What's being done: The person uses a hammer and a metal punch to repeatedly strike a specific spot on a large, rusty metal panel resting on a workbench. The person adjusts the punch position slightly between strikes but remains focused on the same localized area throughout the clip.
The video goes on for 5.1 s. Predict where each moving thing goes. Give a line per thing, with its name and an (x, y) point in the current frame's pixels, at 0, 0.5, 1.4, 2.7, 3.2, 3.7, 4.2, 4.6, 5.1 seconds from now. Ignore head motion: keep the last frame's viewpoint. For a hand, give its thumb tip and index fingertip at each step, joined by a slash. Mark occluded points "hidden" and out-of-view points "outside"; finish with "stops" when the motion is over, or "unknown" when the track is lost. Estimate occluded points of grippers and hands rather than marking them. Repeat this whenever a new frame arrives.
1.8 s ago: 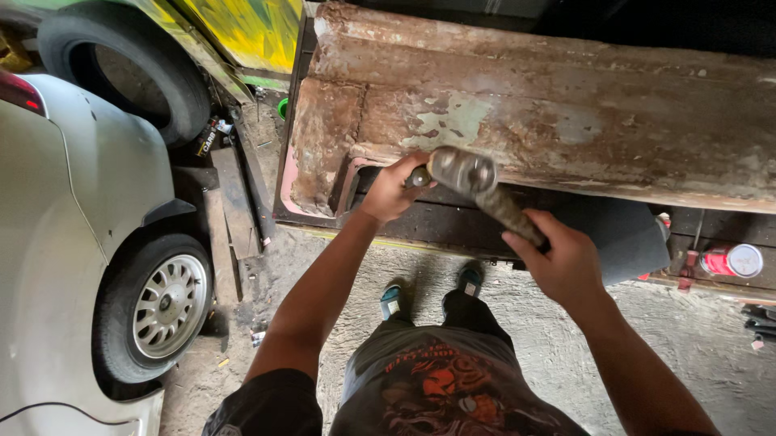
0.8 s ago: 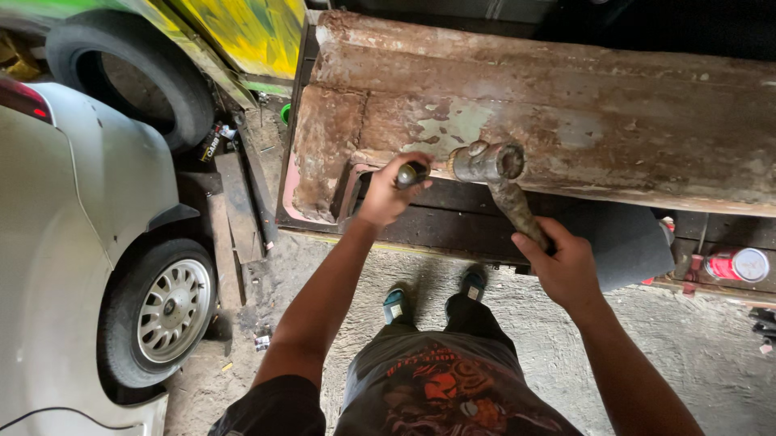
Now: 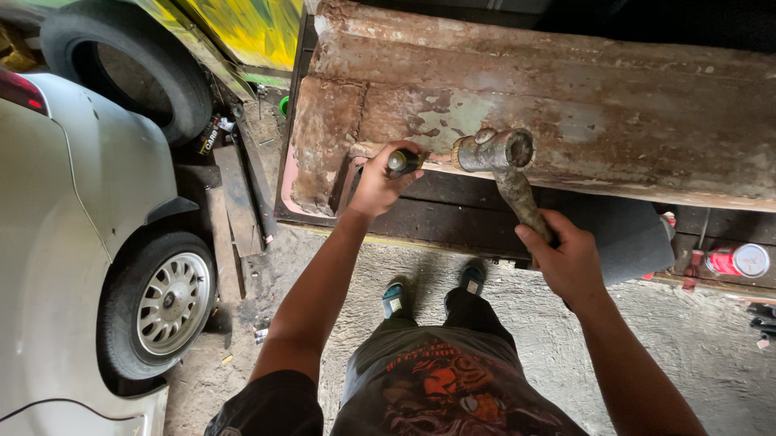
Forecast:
metal-headed hammer: (509, 174) (508, 175) (481, 201) (505, 183) (494, 220) (520, 180) (523, 180) (506, 184) (473, 162)
black and yellow screwdriver: (404, 161) (409, 166) (407, 172) (428, 179) (425, 182) (426, 154) (421, 156) (428, 155) hidden
left hand: (423, 174)/(416, 151) (426, 180)/(423, 160) (420, 181)/(423, 159) (438, 190)/(444, 170) (439, 191)/(453, 166) (441, 174)/(442, 149) (436, 176)/(437, 154) (437, 176)/(443, 151) (439, 167)/(443, 134)
right hand: (520, 231)/(525, 221) (519, 233)/(523, 221) (497, 244)/(509, 225) (515, 237)/(520, 227) (501, 256)/(510, 234) (523, 236)/(530, 227) (527, 239)/(529, 233) (515, 238)/(521, 223) (495, 215)/(510, 201)

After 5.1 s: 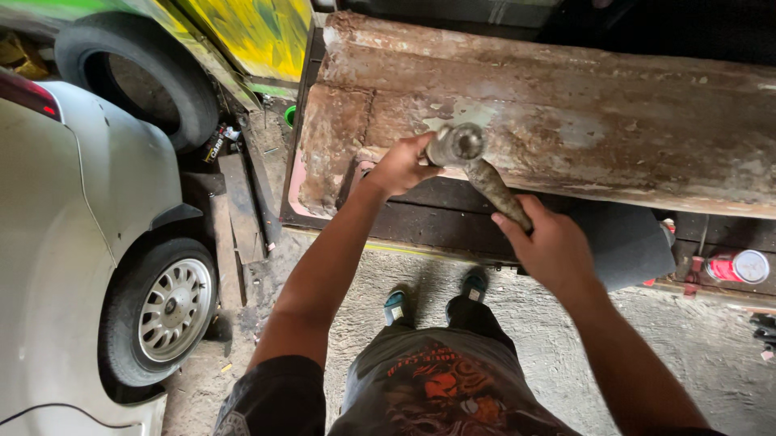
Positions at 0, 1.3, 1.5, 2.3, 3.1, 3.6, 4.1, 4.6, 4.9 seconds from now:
metal-headed hammer: (475, 167) (519, 170) (521, 171) (505, 204) (543, 194) (524, 190) (520, 187) (518, 184) (514, 177)
black and yellow screwdriver: hidden (442, 165) (446, 187) (438, 207) (420, 172) (407, 170) (392, 174) stops
left hand: (442, 173)/(446, 141) (448, 186)/(456, 165) (451, 193)/(458, 189) (433, 211)/(457, 203) (430, 188)/(434, 170) (423, 187)/(422, 166) (412, 175)/(394, 157) (399, 172)/(382, 160) (399, 171)/(382, 159)
right hand: (497, 219)/(512, 206) (529, 226)/(529, 217) (530, 228)/(531, 223) (519, 256)/(524, 245) (548, 255)/(543, 253) (534, 248)/(531, 241) (528, 243)/(525, 236) (530, 238)/(528, 232) (530, 232)/(528, 224)

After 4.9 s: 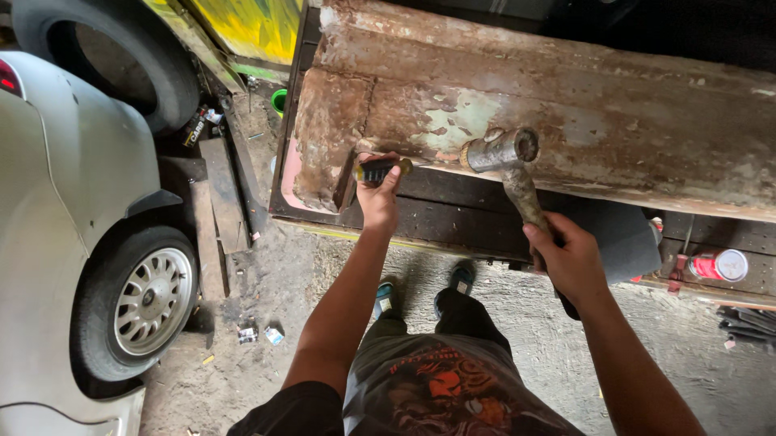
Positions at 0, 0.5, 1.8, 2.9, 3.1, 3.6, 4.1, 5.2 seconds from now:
metal-headed hammer: (514, 173) (525, 179) (444, 188) (438, 199) (459, 195) (474, 180) (465, 180) (470, 169)
black and yellow screwdriver: (384, 168) (359, 186) (377, 171) (385, 175) (385, 172) (360, 167) (367, 161) (372, 166)
left hand: (397, 163)/(379, 150) (378, 190)/(356, 172) (387, 182)/(387, 151) (386, 189)/(396, 158) (386, 187)/(393, 155) (372, 180)/(370, 152) (379, 176)/(377, 149) (381, 175)/(381, 140)
right hand: (528, 229)/(526, 220) (529, 231)/(526, 232) (463, 228)/(468, 210) (454, 245)/(462, 235) (462, 242)/(466, 231) (474, 233)/(469, 235) (465, 232)/(459, 236) (480, 223)/(472, 225)

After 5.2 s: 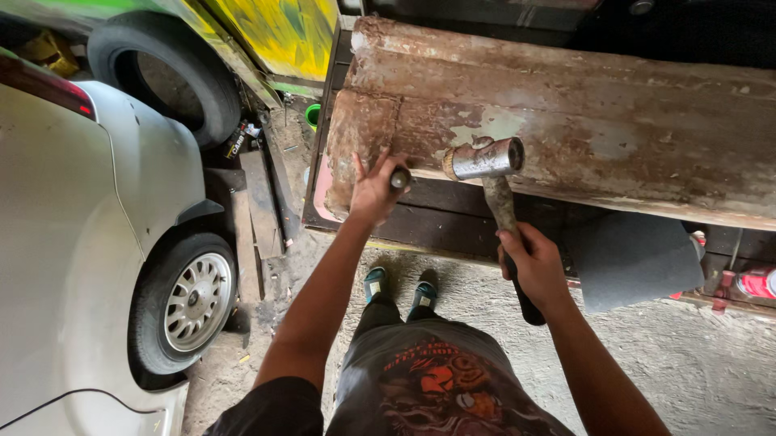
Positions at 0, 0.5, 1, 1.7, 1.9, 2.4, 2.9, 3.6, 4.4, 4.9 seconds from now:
metal-headed hammer: (495, 182) (469, 194) (468, 196) (455, 198) (483, 207) (557, 262) (630, 299) (665, 299) (687, 307) (710, 323)
black and yellow screwdriver: (399, 178) (406, 182) (406, 182) (408, 188) (406, 193) (481, 211) (601, 253) (640, 251) (632, 232) (644, 230)
red-handled screwdriver: (726, 279) (726, 279) (726, 279) (726, 279) (726, 279) (726, 279) (726, 279) (726, 279) (726, 279) (692, 278)
left hand: (408, 187)/(408, 154) (413, 190)/(410, 162) (418, 189)/(413, 160) (418, 196)/(415, 168) (420, 201)/(410, 175) (480, 235)/(486, 201) (581, 265)/(585, 240) (614, 258)/(620, 234) (636, 258)/(651, 224) (684, 285)/(658, 277)
right hand: (505, 235)/(497, 237) (488, 239)/(494, 230) (486, 236)/(492, 222) (477, 236)/(483, 227) (498, 252)/(497, 246) (544, 298)/(554, 294) (622, 336)/(638, 337) (662, 329)/(671, 327) (673, 328)/(683, 333) (692, 346)/(703, 352)

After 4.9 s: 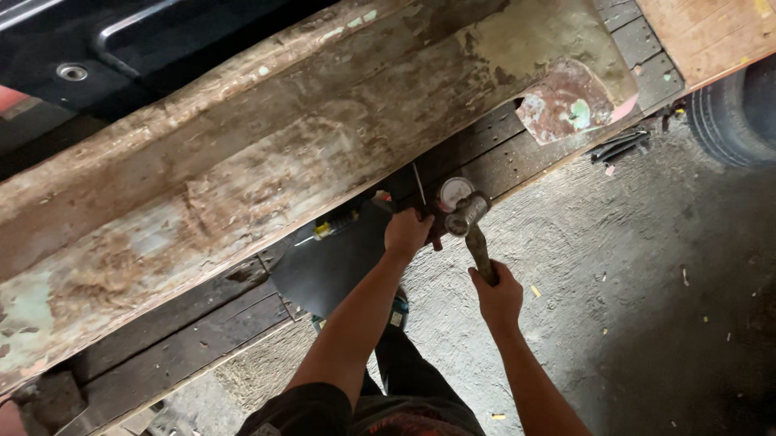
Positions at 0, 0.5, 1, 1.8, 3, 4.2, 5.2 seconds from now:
metal-headed hammer: (473, 234) (477, 238) (458, 239) (275, 269) (167, 288) (129, 316) (109, 335)
red-handled screwdriver: (428, 213) (421, 213) (342, 302) (111, 393) outside (25, 399) (17, 386)
left hand: (437, 215)/(422, 218) (434, 218)/(417, 219) (342, 283)/(356, 274) (158, 366)/(148, 355) (47, 344)/(13, 351) (86, 364)/(65, 355) (84, 352)/(53, 342)
right hand: (469, 267)/(485, 260) (473, 272)/(486, 266) (460, 279)/(472, 268) (301, 308)/(307, 289) (200, 331)/(204, 304) (164, 358)/(172, 335) (150, 383)/(147, 371)

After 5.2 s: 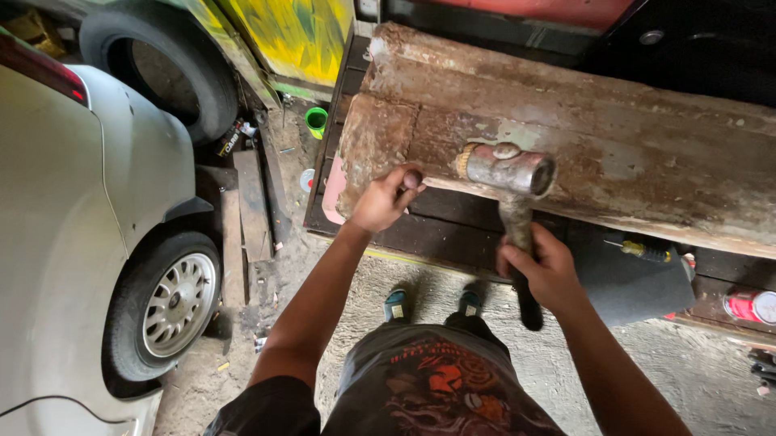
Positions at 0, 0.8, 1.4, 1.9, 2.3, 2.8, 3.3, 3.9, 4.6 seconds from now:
metal-headed hammer: (514, 200) (475, 194) (492, 206) (488, 207) (489, 210) (485, 207) (487, 218) (468, 248) (481, 231)
red-handled screwdriver: (411, 179) (411, 180) (410, 181) (423, 211) (410, 239) (418, 223) (415, 208) (419, 196) (431, 190)
left hand: (418, 190)/(415, 168) (429, 188)/(429, 179) (411, 192)/(413, 177) (422, 215)/(429, 206) (411, 239)/(419, 229) (415, 232)/(421, 220) (403, 218)/(420, 196) (420, 203)/(429, 182) (433, 193)/(438, 185)
right hand: (506, 250)/(505, 241) (475, 227)/(484, 218) (492, 236)/(497, 231) (489, 237)/(493, 234) (489, 240)/(494, 238) (487, 238)/(493, 236) (488, 245)/(496, 231) (484, 273)/(495, 247) (491, 264)/(510, 253)

